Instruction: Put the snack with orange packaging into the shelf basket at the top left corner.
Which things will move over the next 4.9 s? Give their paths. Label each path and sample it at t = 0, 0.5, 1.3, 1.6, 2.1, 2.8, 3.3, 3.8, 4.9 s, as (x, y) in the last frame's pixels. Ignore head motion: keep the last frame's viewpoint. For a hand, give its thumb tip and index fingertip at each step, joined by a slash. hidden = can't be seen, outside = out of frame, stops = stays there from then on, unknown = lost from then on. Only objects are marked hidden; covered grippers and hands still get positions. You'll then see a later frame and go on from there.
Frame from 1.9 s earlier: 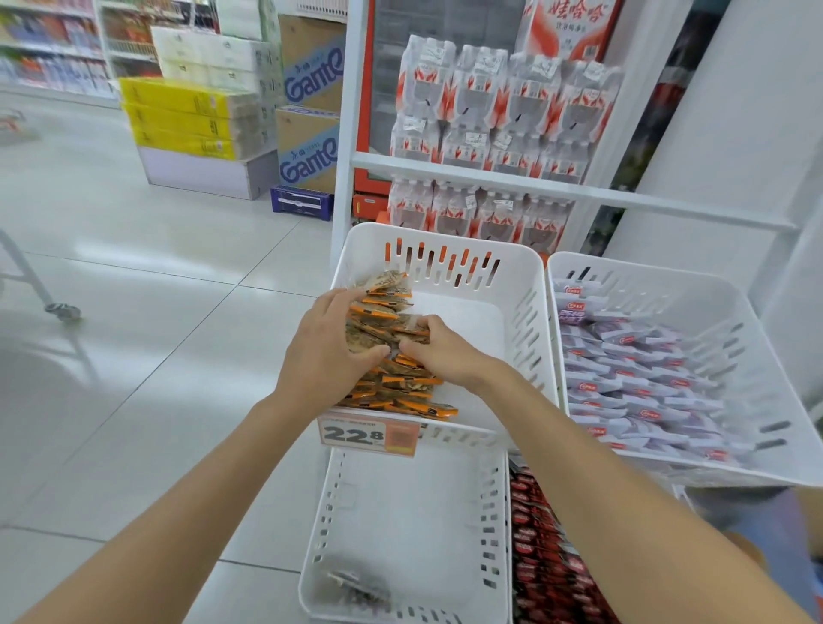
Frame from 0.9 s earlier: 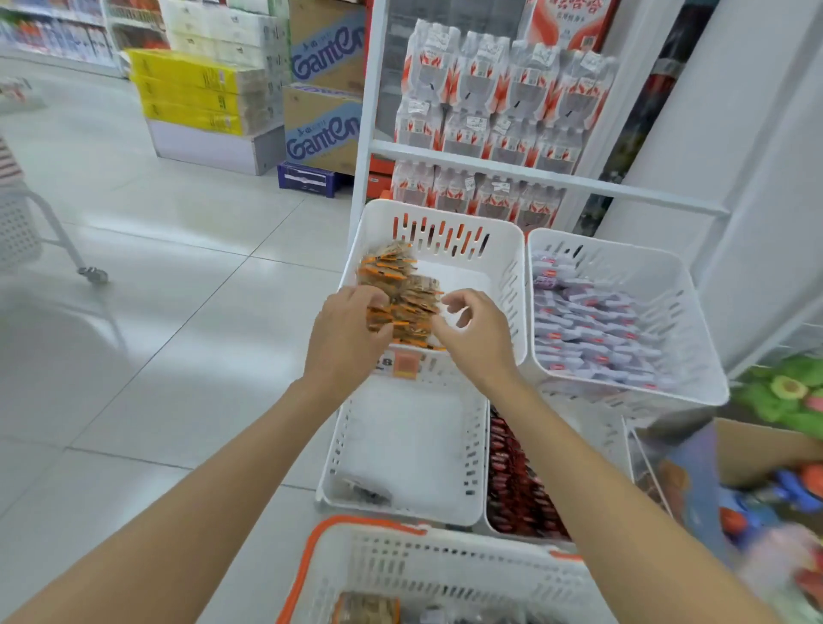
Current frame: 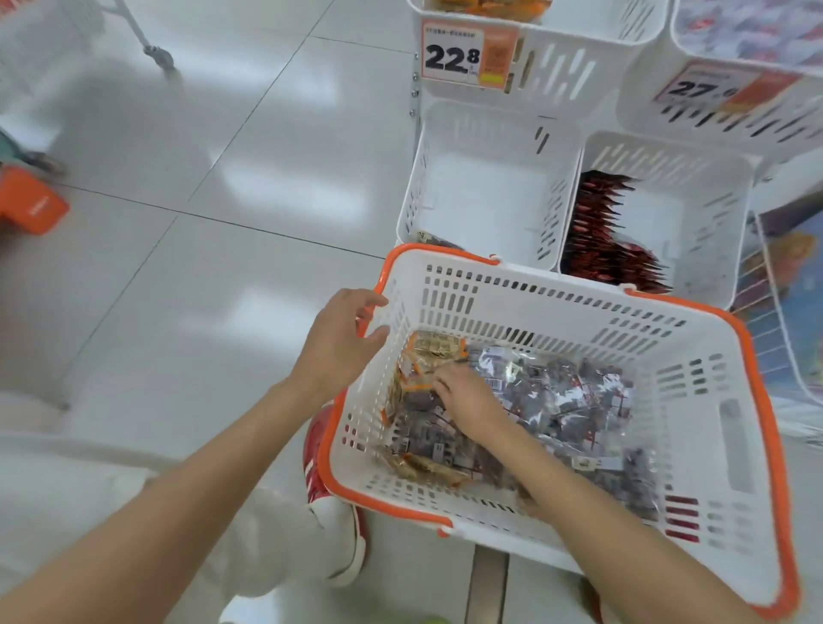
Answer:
orange snack packet: (422, 369) (420, 337) (389, 309) (367, 296) (385, 279) (452, 205) hidden hidden hidden
orange snack packet: (435, 470) (435, 470) (422, 337) (403, 323) (417, 287) hidden hidden hidden hidden
orange snack packet: (403, 466) (403, 466) (403, 466) (415, 441) (440, 275) (500, 160) outside outside outside
left hand: (388, 325)/(385, 302) (429, 351)/(425, 326) (405, 343)/(399, 296) (389, 333)/(380, 296) (409, 298)/(395, 272) (486, 258)/(469, 193) (548, 61)/outside outside outside
right hand: (435, 382)/(439, 397) (441, 447)/(441, 421) (409, 405)/(412, 400) (434, 433)/(433, 451) (471, 277)/(455, 289) (487, 196)/(467, 183) outside outside outside

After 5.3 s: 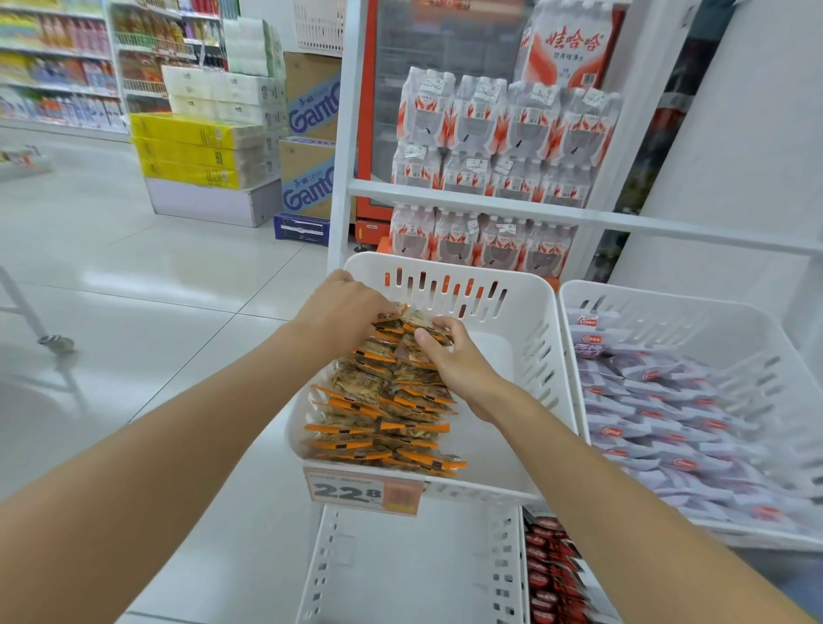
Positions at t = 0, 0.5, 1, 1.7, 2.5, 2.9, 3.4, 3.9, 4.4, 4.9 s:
orange snack packet: (422, 332) (422, 332) (426, 332) (418, 334) (429, 394) hidden hidden hidden hidden hidden
left hand: (377, 317)/(401, 307) (391, 341)/(391, 314) (388, 337)/(394, 318) (370, 331)/(394, 303) outside outside outside outside outside outside
right hand: (420, 331)/(433, 318) (426, 326)/(433, 316) (423, 330)/(430, 317) (406, 322)/(435, 313) outside outside outside outside outside outside

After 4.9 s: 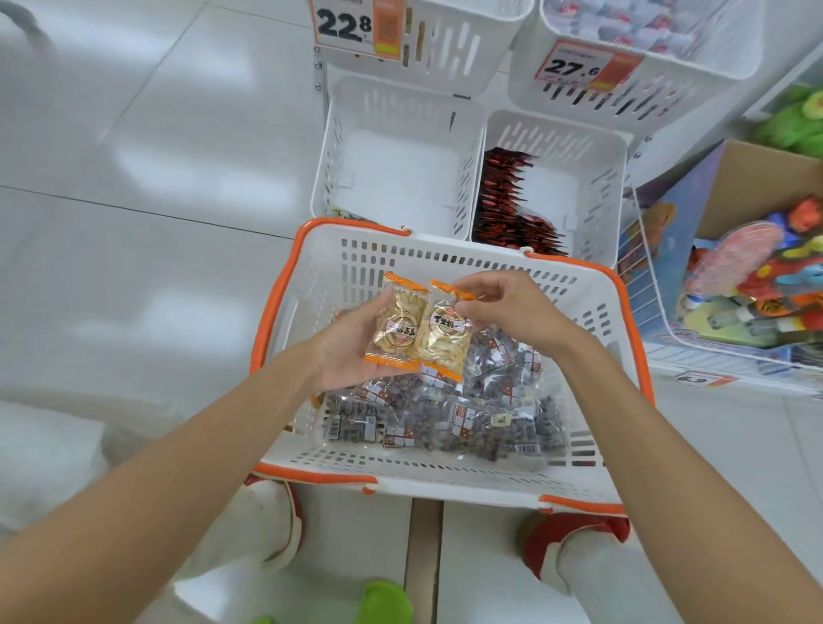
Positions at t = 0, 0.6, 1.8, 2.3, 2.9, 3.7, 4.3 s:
orange snack packet: (399, 322) (350, 294) hidden hidden hidden hidden hidden
orange snack packet: (446, 333) (393, 305) (300, 255) (325, 248) (367, 139) hidden hidden
orange snack packet: hidden hidden (359, 332) (400, 264) (416, 169) outside (442, 17)
left hand: (405, 299)/(424, 310) (362, 257)/(365, 296) (309, 255)/(305, 245) (336, 244)/(328, 237) (406, 133)/(419, 147) outside (414, 5)/outside
right hand: (455, 308)/(449, 289) (388, 276)/(388, 268) (379, 353)/(373, 314) (426, 263)/(414, 249) (412, 120)/(428, 40) outside (443, 32)/(445, 26)

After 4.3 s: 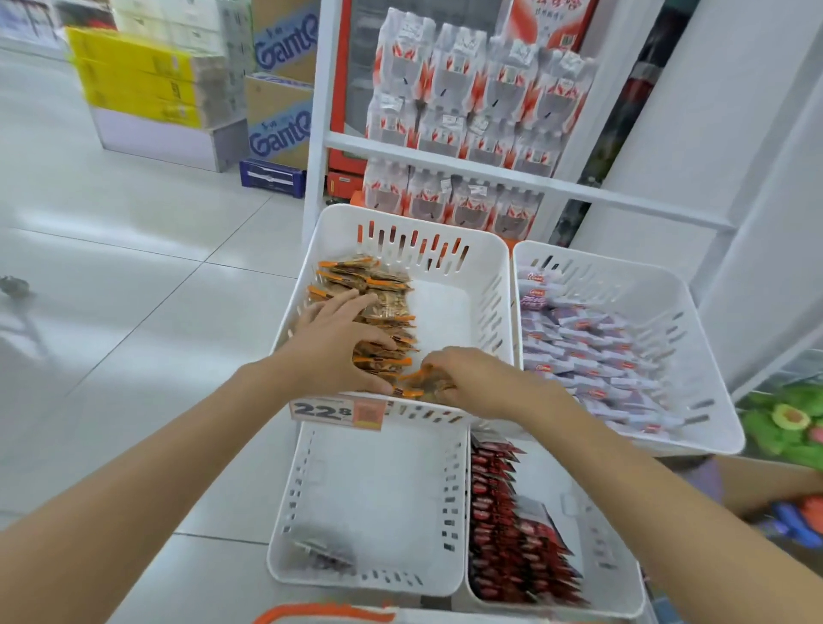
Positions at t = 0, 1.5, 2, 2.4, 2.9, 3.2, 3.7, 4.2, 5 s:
orange snack packet: (424, 382) (441, 390) (419, 379) (434, 394) hidden hidden hidden hidden hidden
left hand: (397, 387)/(403, 341) (434, 353)/(441, 347) (388, 373)/(399, 340) (368, 485)/(367, 469) outside outside outside outside outside
right hand: (426, 396)/(427, 381) (435, 377)/(441, 349) (416, 394)/(408, 374) (421, 477)/(407, 464) outside outside outside outside outside/(443, 620)

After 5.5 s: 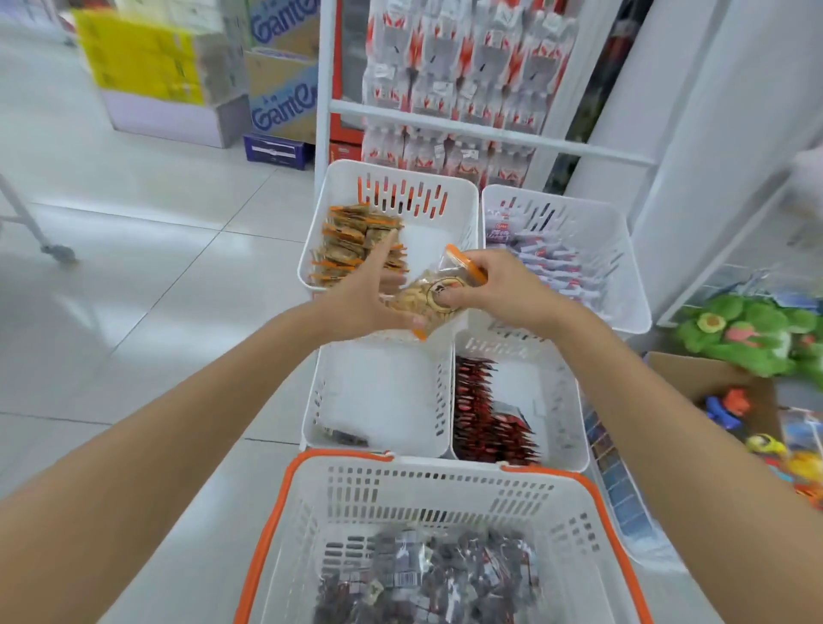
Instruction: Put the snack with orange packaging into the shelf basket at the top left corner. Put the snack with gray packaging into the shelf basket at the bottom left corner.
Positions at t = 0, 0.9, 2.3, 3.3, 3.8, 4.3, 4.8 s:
orange snack packet: (435, 293) (421, 293) (420, 281) stops
gray snack packet: hidden hidden (409, 567) (350, 539) (332, 559) (375, 561) (382, 494)
gray snack packet: hidden hidden hidden outside outside (425, 558) (417, 511)
left hand: (426, 324)/(394, 236) (375, 269)/(371, 249) (385, 491)/(381, 467) (341, 556)/(337, 534) (336, 584)/(337, 552) (377, 536)/(375, 521) (399, 521)/(390, 474)
right hand: (439, 298)/(444, 291) (413, 285)/(405, 272) (438, 500)/(431, 481) (380, 614)/(399, 545) outside/(384, 614) (427, 558)/(422, 533) (416, 525)/(409, 473)

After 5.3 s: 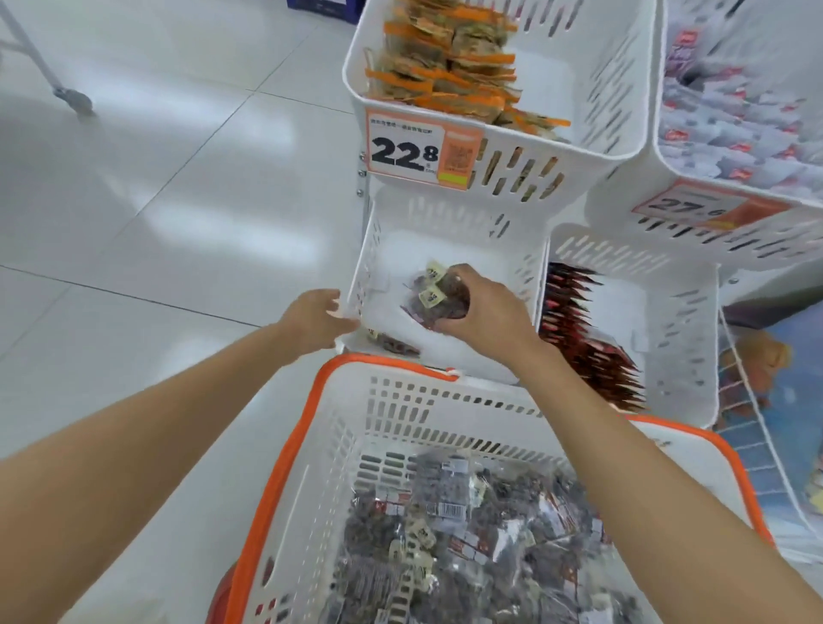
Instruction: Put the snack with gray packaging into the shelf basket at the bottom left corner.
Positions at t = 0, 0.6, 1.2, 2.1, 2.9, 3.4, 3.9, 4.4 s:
gray snack packet: (431, 283) (381, 330) stops
gray snack packet: (438, 301) (386, 313) stops
bunch of gray snack packets: hidden hidden (469, 530) (440, 530) (432, 494) (443, 281) (400, 288) (396, 288)
left hand: (360, 325)/(340, 298) (351, 325)/(357, 314) (418, 479)/(412, 456) (433, 553)/(432, 514) (459, 530)/(421, 443) (378, 312)/(347, 264) (347, 318)/(361, 287) (356, 312)/(356, 283)
right hand: (435, 320)/(448, 276) (391, 328)/(393, 299) (499, 506)/(503, 466) (482, 575)/(473, 490) (460, 506)/(460, 418) (449, 295)/(460, 265) (417, 280)/(423, 266) (403, 294)/(413, 274)

